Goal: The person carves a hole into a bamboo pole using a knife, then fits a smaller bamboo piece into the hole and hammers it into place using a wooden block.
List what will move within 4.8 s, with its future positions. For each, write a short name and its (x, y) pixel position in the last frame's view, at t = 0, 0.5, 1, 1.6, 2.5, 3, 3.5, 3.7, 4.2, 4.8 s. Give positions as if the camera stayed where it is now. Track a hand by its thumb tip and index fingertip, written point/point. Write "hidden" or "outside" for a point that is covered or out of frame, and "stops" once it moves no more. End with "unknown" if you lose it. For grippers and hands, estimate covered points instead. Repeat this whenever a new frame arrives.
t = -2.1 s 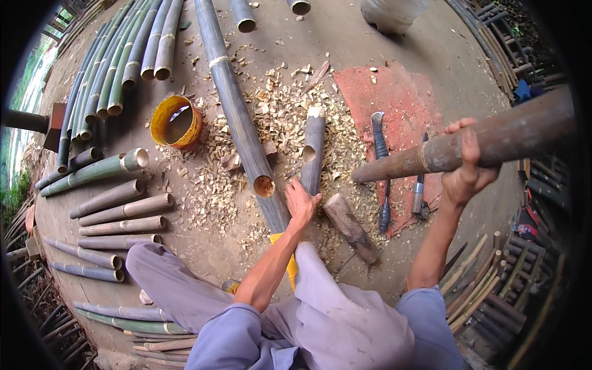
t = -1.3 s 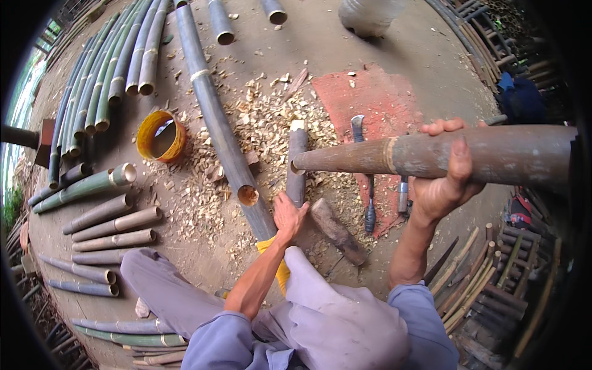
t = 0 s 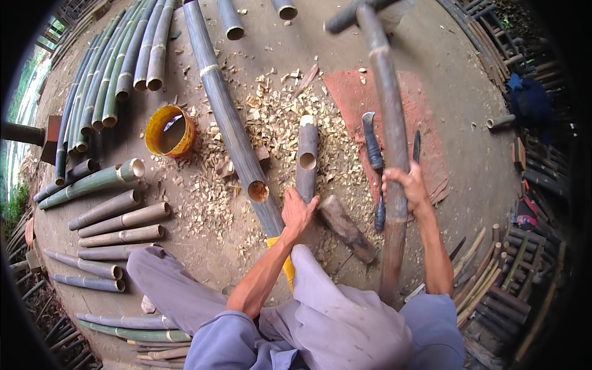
long brown bamboo pole with crosspiece: (394, 143) (465, 127) (469, 119) (457, 193) (437, 107) (427, 106) (424, 102) (435, 105) (450, 121) (433, 94)
short bamboo piece with side hole: (307, 159) (307, 159) (309, 163) (308, 162) (307, 158) (269, 168) (267, 175) (266, 172) (273, 177) (265, 180)
left hand: (317, 199)/(296, 193) (314, 199)/(294, 191) (318, 203)/(296, 195) (319, 202)/(297, 194) (319, 201)/(292, 185) (313, 216)/(292, 195) (304, 221)/(287, 201) (296, 217)/(280, 197) (296, 215)/(280, 197) (292, 209)/(277, 192)
right hand: (388, 170)/(390, 162) (489, 138)/(453, 99) (486, 100)/(482, 75) (468, 194)/(498, 155) (416, 93)/(447, 38) (387, 98)/(415, 44) (365, 104)/(401, 59) (420, 85)/(455, 43) (413, 112)/(441, 64) (379, 106)/(404, 62)

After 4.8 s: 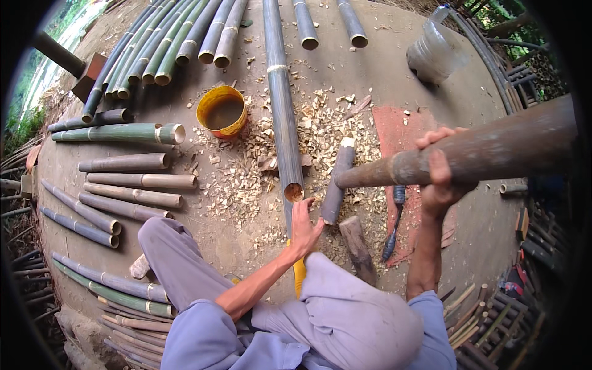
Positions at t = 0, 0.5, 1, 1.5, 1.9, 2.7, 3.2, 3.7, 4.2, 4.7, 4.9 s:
long brown bamboo pole with crosspiece: (476, 153) (472, 161) (466, 157) (466, 144) (426, 95) (310, 178) (266, 173) (155, 216) (151, 218) (127, 182) (181, 123)
short bamboo piece with side hole: (338, 180) (339, 174) (335, 174) (331, 180) (357, 217) hidden hidden (279, 57) (215, 94) (315, 109) (380, 216)
left hand: (318, 218)/(310, 199) (308, 219)/(301, 202) (307, 217)/(300, 200) (305, 209)/(296, 190) (292, 202)/(281, 185) (284, 152)/(291, 151) (228, 148)/(249, 138) (103, 297)/(105, 277) (113, 283)/(120, 266) (47, 231)/(57, 203) (115, 163)/(129, 146)
right hand: (442, 151)/(463, 125) (467, 157)/(483, 122) (435, 157)/(454, 124) (400, 153)/(427, 127) (392, 134)/(395, 121) (348, 244)/(346, 219) (344, 237)/(334, 198) (169, 197)/(153, 186) (165, 189)/(151, 184) (162, 173)/(137, 157) (243, 165)/(219, 120)

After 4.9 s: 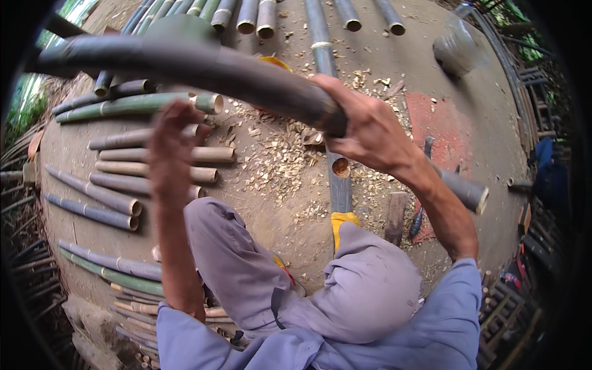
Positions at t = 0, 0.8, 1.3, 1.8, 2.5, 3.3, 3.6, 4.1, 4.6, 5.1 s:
long brown bamboo pole with crosspiece: (264, 85) (409, 180) (410, 180) (405, 174) (380, 158) (368, 154) (374, 157) (367, 146) (367, 132) (361, 127)
long blue-grey bamboo pole with holes: (326, 69) (334, 101) (336, 118) (332, 135) (330, 135) (329, 127) (335, 127) (332, 104) stops
wooden block mallet: (395, 217) (395, 217) (395, 217) (395, 217) (395, 217) (395, 217) (395, 217) (395, 217) (394, 223) (453, 115)
left hand: (165, 127)/(181, 108) (341, 153)/(325, 154) (356, 181)/(348, 185) (344, 177)/(330, 174) (348, 221)/(339, 216) (349, 220)/(344, 214) (347, 220)/(341, 218) (381, 127)/(359, 121) (381, 136)/(366, 128) (378, 137)/(363, 129)
right hand: (330, 136)/(316, 88) (389, 271)/(412, 249) (403, 276)/(427, 251) (395, 269)/(418, 243) (372, 241)/(395, 217) (359, 242)/(383, 217) (364, 239)/(387, 215) (360, 234)/(384, 213) (386, 239)/(410, 223) (432, 143)/(465, 131)

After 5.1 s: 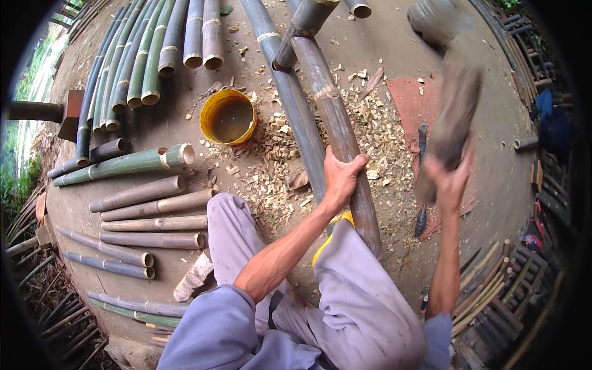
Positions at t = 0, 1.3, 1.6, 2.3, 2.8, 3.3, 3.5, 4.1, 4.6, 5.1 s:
long brown bamboo pole with crosspiece: (344, 148) (349, 153) (349, 153) (352, 186) (352, 178) (332, 108) (323, 101) (323, 99) (327, 96) (331, 98)
short bamboo piece with side hole: hidden hidden hidden (384, 344) (401, 311) (382, 211) (363, 186) (370, 178) (372, 196) (375, 195)
long blue-grey bamboo pole with holes: (302, 120) (302, 120) (302, 120) (302, 120) (320, 160) (306, 124) (302, 113) (305, 114) stops
wooden block mallet: (450, 125) (403, 128) (393, 219) (393, 219) (393, 219) (393, 219) (393, 219) (393, 219) (393, 219) (393, 240)
left hand: (366, 155)/(347, 146) (340, 169)/(327, 154) (301, 184)/(296, 163) (303, 185)/(302, 166) (298, 179)/(301, 157) (297, 178)/(299, 154) (309, 176)/(301, 145) (383, 199)/(384, 161) (389, 212)/(391, 182) (391, 212)/(391, 181)
right hand: (427, 159)/(468, 133) (396, 153)/(422, 117) (441, 248)/(443, 230) (398, 350)/(396, 337) (413, 332)/(419, 306) (415, 200)/(407, 190) (378, 175)/(380, 170) (338, 272)/(363, 252) (374, 258)/(398, 238) (391, 237)/(402, 215)

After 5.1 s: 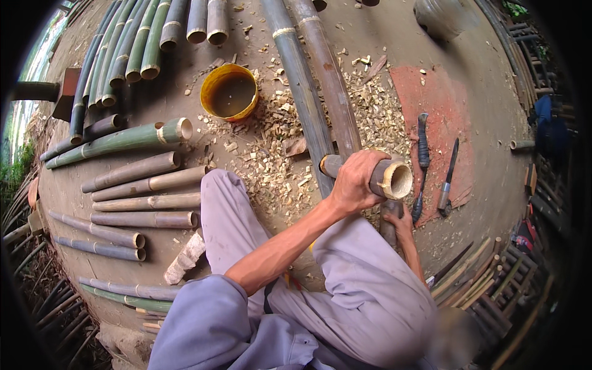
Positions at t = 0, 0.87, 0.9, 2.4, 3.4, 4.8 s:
long brown bamboo pole with crosspiece: (328, 74) (315, 80) (313, 79) (312, 57) (302, 37) (204, 21)
short bamboo piece with side hole: (370, 173) (358, 175) (357, 171) (355, 175) (358, 157) (421, 228)
long blue-grey bamboo pole with holes: (303, 91) (295, 94) (293, 93) (295, 78) (290, 77) (264, 81)
wooden block mallet: (390, 217) (401, 201) (415, 201) (379, 215) (379, 215) hidden
left hand: (387, 190)/(387, 158) (377, 190)/(376, 158) (376, 190)/(375, 158) (322, 149)/(315, 132) (352, 117)/(328, 113) (404, 122)/(362, 88)
right hand: (384, 219)/(395, 198) (394, 250)/(437, 202) (396, 252)/(442, 201) (355, 251)/(369, 235) (365, 251)/(378, 233) (407, 232)/(413, 208)

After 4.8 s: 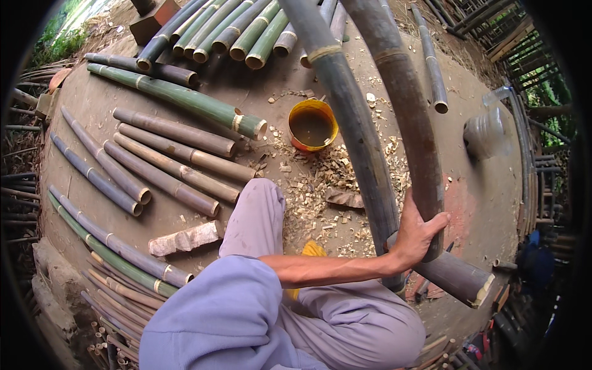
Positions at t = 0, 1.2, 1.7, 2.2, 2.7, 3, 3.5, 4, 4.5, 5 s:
long brown bamboo pole with crosspiece: (407, 102) (170, 111) (100, 87) (124, 64) (106, 100) (106, 100) (106, 100) (106, 100) (106, 100) hidden
short bamboo piece with side hole: (444, 271) (262, 140) (136, 114) (147, 68) (124, 122) (124, 122) (124, 122) (124, 122) (124, 122) hidden
long blue-grey bamboo pole with holes: (361, 139) (199, 141) (193, 143) (163, 107) (157, 105) stops
thick green bamboo pole with holes: (171, 94) (171, 94) (171, 94) (171, 94) (186, 97) (186, 93) (201, 131) (240, 150) (266, 167) (327, 182)
left hand: (446, 213)/(429, 183) (212, 125)/(226, 123) (264, 174)/(267, 177) (194, 122)/(175, 120) (262, 114)/(261, 125) (253, 114)/(254, 116) (311, 217)/(326, 198) (252, 180)/(282, 188) (231, 150)/(252, 148) (34, 145)/(87, 32)
right hand: (388, 302)/(400, 284) (390, 254)/(396, 226) (297, 218)/(297, 181) (339, 236)/(345, 217) (332, 238)/(336, 221) (340, 237)/(343, 222) (333, 191)/(333, 171) (396, 273)/(394, 233) (427, 284)/(441, 264) (400, 226)/(417, 202)

